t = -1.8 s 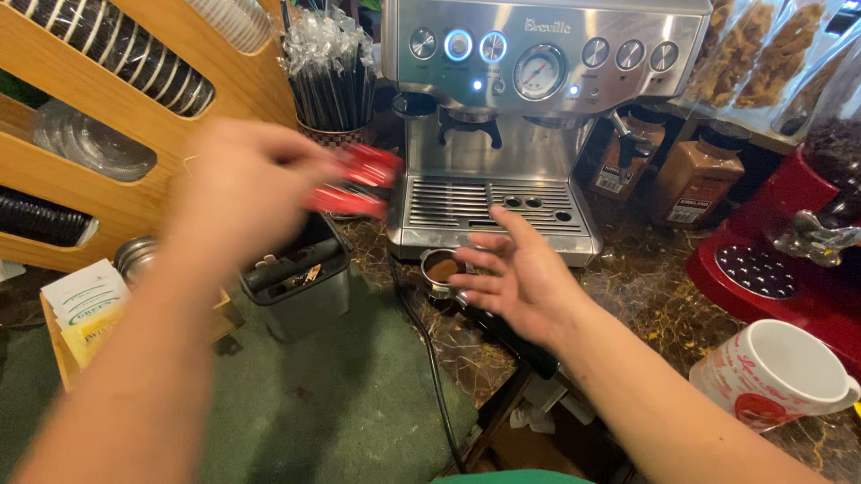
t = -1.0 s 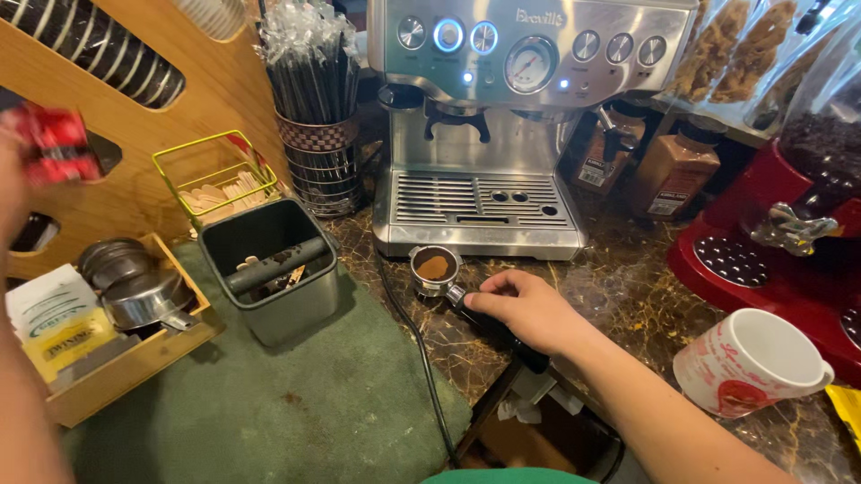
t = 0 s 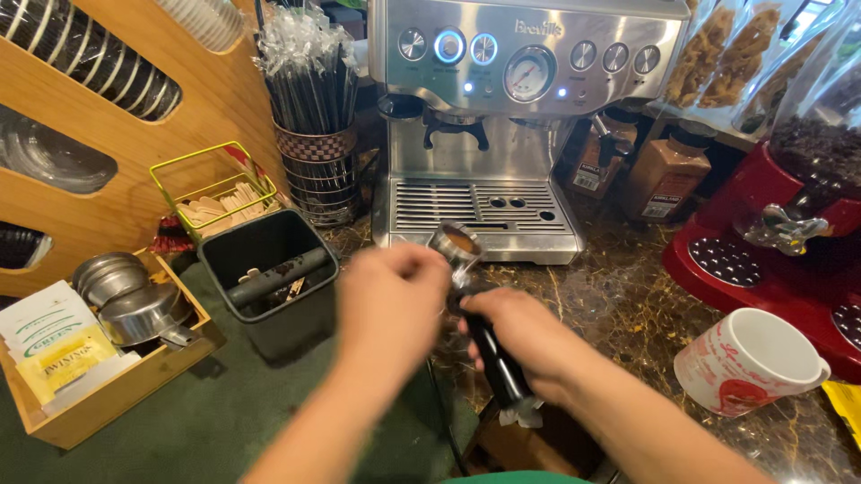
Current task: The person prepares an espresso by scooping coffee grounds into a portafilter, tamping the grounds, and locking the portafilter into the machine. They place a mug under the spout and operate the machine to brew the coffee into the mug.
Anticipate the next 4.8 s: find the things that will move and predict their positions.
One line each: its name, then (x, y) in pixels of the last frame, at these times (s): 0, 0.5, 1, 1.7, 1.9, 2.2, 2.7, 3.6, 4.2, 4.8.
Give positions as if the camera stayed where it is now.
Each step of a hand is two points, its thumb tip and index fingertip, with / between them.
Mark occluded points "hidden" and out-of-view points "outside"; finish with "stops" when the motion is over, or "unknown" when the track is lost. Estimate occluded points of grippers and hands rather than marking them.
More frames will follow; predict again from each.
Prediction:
steel portafilter with black handle: (476, 307) (464, 249) (463, 183) (462, 184) (465, 189) (466, 196) (473, 215) (470, 207) (468, 201) (474, 195)
left hand: (433, 262)/(435, 265) (469, 247)/(492, 276) (475, 200)/(474, 205) (476, 194)/(476, 214) (483, 204)/(478, 228) (491, 224)/(475, 239) (502, 259)/(492, 273) (483, 251)/(486, 258) (482, 242)/(487, 252) (480, 228)/(486, 245)
right hand: (466, 305)/(467, 317) (473, 240)/(466, 270) (521, 224)/(497, 238) (508, 242)/(492, 258) (504, 248)/(489, 264) (507, 257)/(493, 276) (545, 269)/(532, 283) (540, 258)/(524, 267) (545, 248)/(533, 244) (511, 221)/(516, 208)

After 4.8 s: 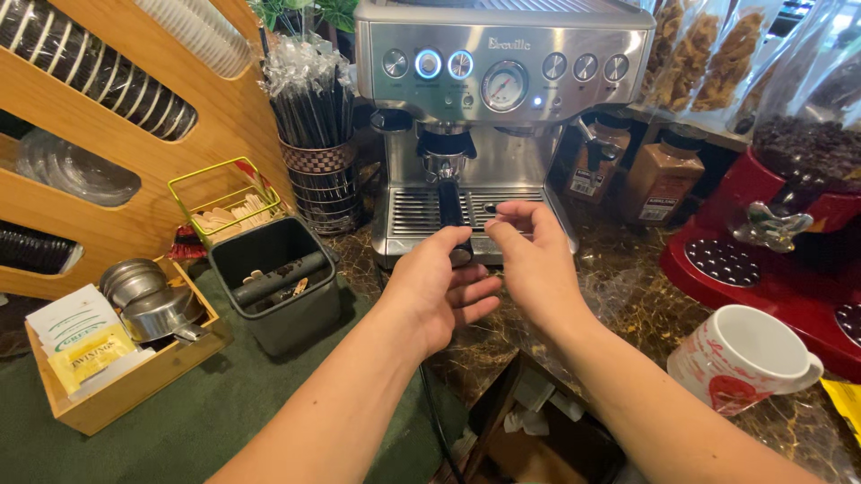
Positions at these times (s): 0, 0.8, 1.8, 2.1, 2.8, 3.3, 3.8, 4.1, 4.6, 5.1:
steel portafilter with black handle: (449, 198) (449, 200) (447, 211) (481, 264) (497, 301) (494, 318) (492, 342) stops
black and steel tamper: (391, 121) (391, 121) (397, 119) (398, 118) (412, 211) (429, 238) (469, 269) (476, 273) stops
left hand: (462, 229)/(471, 245) (452, 218)/(467, 235) (383, 120)/(338, 77) (396, 119)/(363, 70) (428, 223)/(417, 200) (433, 236)/(425, 216) (477, 258)/(465, 235) (484, 267)/(472, 243) (492, 279)/(490, 254) (503, 267)/(475, 240)
right hand: (492, 222)/(498, 210) (552, 166)/(613, 115) (437, 211)/(438, 232) (481, 286)/(473, 304) (503, 323)/(489, 342) (499, 347)/(487, 361) (495, 367)/(495, 392) (494, 365)/(496, 394) (496, 367)/(499, 394) (496, 358)/(501, 383)

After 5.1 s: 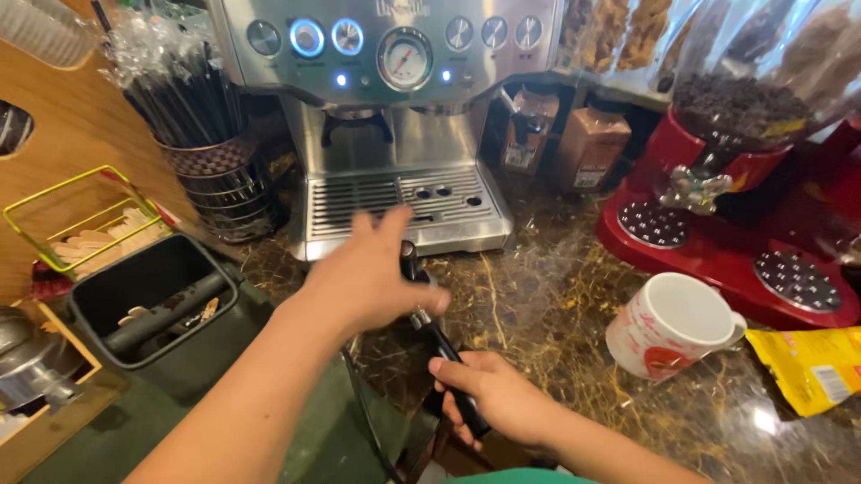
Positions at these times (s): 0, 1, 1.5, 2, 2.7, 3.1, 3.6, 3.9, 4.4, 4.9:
steel portafilter with black handle: (440, 342) (436, 343) (441, 348) (443, 338) (439, 350) (438, 348) (436, 351) (437, 361) (440, 327) (455, 312)
black and steel tamper: (412, 270) (406, 293) (351, 226) (367, 270) (419, 284) (416, 279) (414, 284) (408, 284) (297, 142) (281, 118)
left hand: (435, 268)/(404, 239) (420, 288)/(415, 266) (357, 246)/(347, 217) (366, 285)/(362, 257) (424, 292)/(409, 274) (436, 290)/(404, 280) (423, 319)/(419, 291) (424, 309)/(427, 274) (314, 151)/(306, 141) (293, 113)/(292, 95)
right hand: (439, 364)/(448, 389) (439, 368)/(453, 396) (444, 371)/(456, 398) (449, 367)/(458, 393) (444, 379)/(453, 408) (441, 378)/(451, 406) (442, 383)/(451, 411) (442, 389)/(449, 415) (444, 358)/(446, 392) (458, 340)/(456, 380)

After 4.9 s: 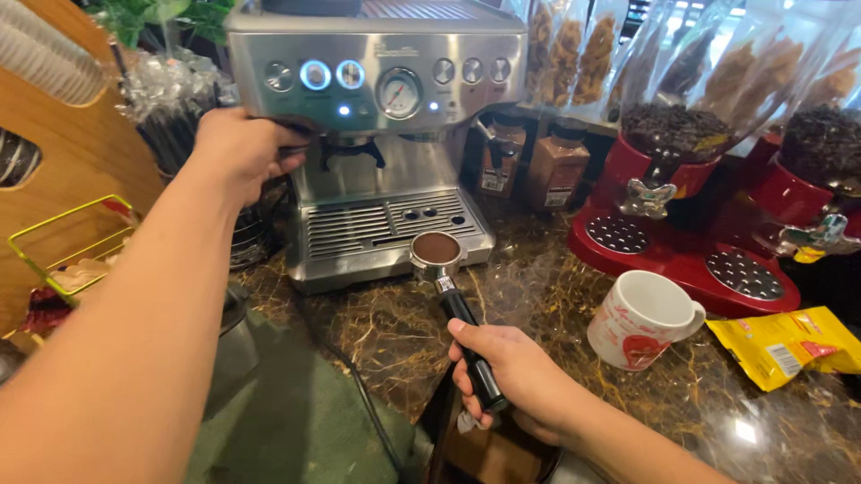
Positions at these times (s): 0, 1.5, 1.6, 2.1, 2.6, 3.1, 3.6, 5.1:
steel portafilter with black handle: (455, 300) (424, 209) (418, 197) (403, 180) (408, 163) (404, 172) (412, 177) (461, 174)
left hand: (303, 138)/(302, 124) (415, 201)/(420, 222) (416, 191)/(416, 213) (414, 171)/(407, 189) (416, 157)/(411, 175) (419, 169)/(413, 185) (425, 176)/(418, 193) unknown
right hand: (459, 324)/(459, 360) (561, 47)/(564, 3) (539, 61)/(546, 6) (530, 90)/(537, 26) (524, 81)/(533, 17) (525, 83)/(530, 26) (528, 81)/(527, 28) (585, 198)/(568, 185)

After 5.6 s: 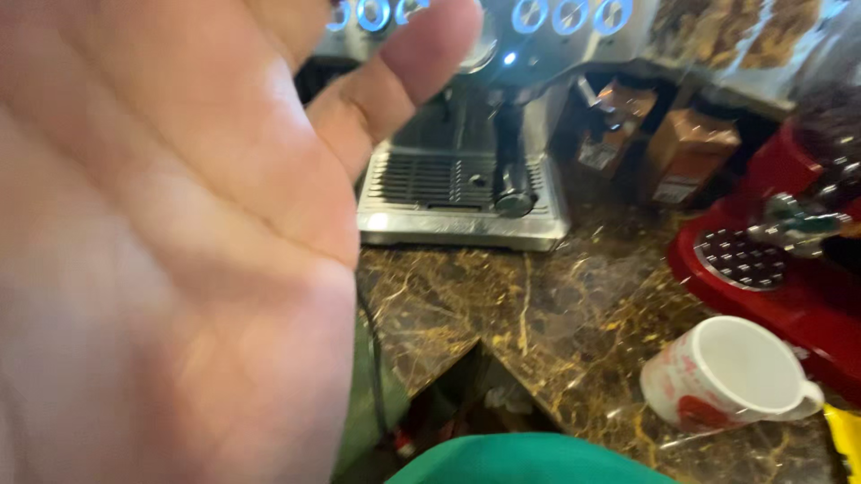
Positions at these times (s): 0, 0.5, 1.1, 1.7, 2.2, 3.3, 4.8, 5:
white mug with red print: (724, 376) (724, 376) (724, 376) (633, 293) (524, 162) (496, 160) stops
left hand: outside (438, 57)/(442, 42) (566, 331)/(540, 222) (586, 360)/(567, 231) (532, 215)/(500, 143) (501, 208)/(473, 150) (503, 192)/(479, 154) (504, 207)/(474, 166)
right hand: (701, 281)/(687, 266) (702, 204)/(685, 193) (666, 209)/(686, 160) (619, 311)/(661, 255) (507, 175)/(552, 121) outside outside outside

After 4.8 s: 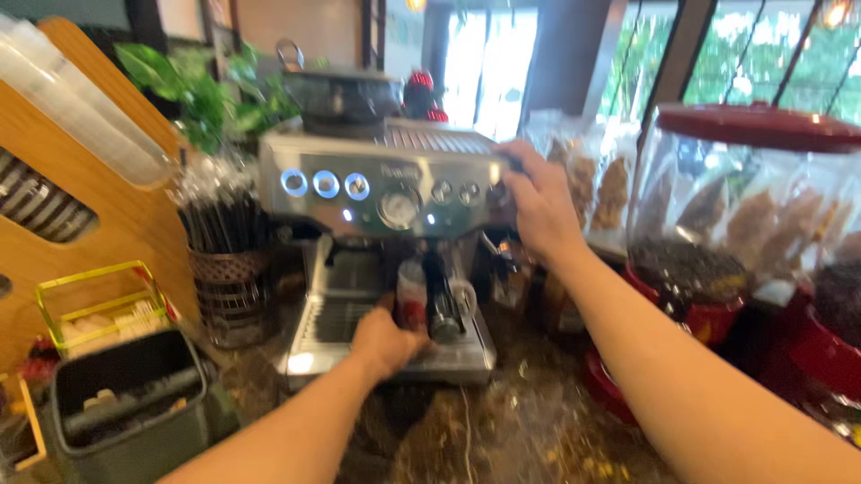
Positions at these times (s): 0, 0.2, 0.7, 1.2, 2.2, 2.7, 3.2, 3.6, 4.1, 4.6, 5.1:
left hand: (433, 329)/(409, 296) (436, 342)/(405, 307) (437, 343)/(404, 302) (434, 339)/(395, 298) (430, 353)/(397, 296) (415, 407)/(371, 336) (415, 450)/(377, 343) (397, 460)/(375, 345) (393, 454)/(373, 352) (385, 421)/(372, 347) (389, 417)/(375, 344)
right hand: (508, 172)/(495, 152) (509, 180)/(496, 160) (500, 179)/(493, 159) (500, 179)/(492, 153) (510, 183)/(502, 154) (517, 180)/(509, 153) (526, 175)/(513, 151) (515, 175)/(504, 153) (512, 186)/(506, 157) (523, 185)/(508, 153) (524, 187)/(509, 155)

